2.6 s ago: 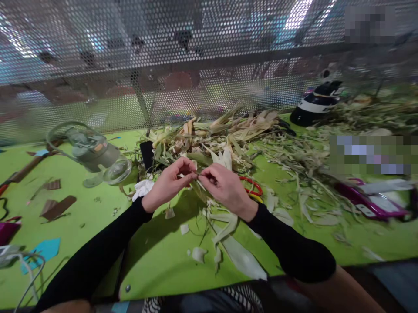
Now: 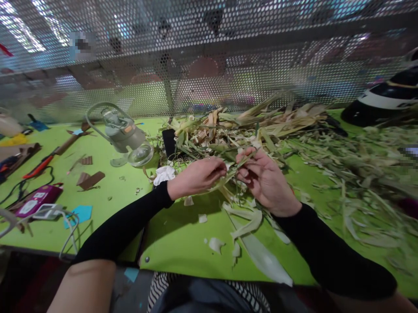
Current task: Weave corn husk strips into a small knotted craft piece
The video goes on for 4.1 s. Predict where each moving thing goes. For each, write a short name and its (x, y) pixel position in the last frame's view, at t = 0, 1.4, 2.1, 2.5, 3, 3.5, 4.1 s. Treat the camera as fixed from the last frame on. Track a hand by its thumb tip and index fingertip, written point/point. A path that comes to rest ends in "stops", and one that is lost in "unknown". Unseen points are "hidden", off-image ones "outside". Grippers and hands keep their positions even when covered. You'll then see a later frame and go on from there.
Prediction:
knotted corn husk strip piece: (230, 172) (221, 169) (229, 170) (237, 168) (218, 172) (214, 181) (216, 176)
left hand: (226, 170)/(221, 175) (223, 159)/(217, 156) (224, 160)/(224, 177) (233, 162)/(231, 164) (211, 160)/(207, 160) (218, 184)/(207, 178) (217, 179)/(216, 179)
right hand: (236, 159)/(244, 156) (227, 170)/(225, 173) (231, 168)/(230, 169) (241, 161)/(239, 164) (222, 168)/(225, 170) (213, 179)/(218, 176) (215, 168)/(219, 168)

